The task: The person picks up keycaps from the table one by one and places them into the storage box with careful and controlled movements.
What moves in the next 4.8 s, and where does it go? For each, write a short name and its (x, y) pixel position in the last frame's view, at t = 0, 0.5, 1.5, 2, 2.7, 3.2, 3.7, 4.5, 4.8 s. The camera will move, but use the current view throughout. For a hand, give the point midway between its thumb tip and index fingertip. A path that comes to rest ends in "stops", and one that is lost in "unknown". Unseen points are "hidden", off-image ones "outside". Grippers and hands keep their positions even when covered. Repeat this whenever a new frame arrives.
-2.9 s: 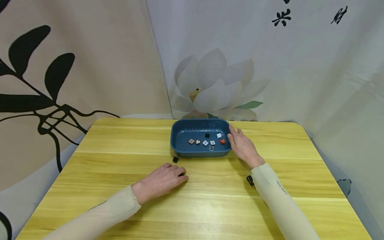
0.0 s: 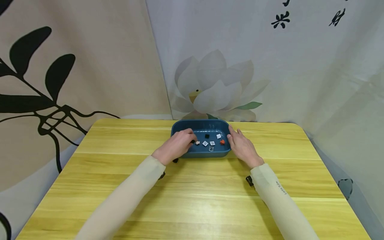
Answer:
black keycap: (175, 161) (175, 161) (175, 161) (175, 161) (175, 161) (175, 161) (177, 161) (174, 167) (173, 169)
left hand: (192, 144) (194, 144) (189, 140) (176, 140) (164, 154) (169, 163) (174, 165) (172, 168) (170, 171)

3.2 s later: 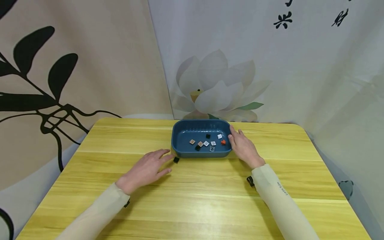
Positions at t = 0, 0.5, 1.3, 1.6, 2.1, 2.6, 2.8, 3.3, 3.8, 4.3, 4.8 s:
black keycap: (176, 160) (177, 161) (175, 167) (174, 169) (173, 169) (174, 159) (177, 156) (183, 148) (189, 142) (193, 142) (191, 143)
left hand: (169, 163) (175, 165) (173, 168) (171, 171) (170, 170) (173, 161) (175, 158) (181, 150) (186, 143) (191, 143) (189, 145)

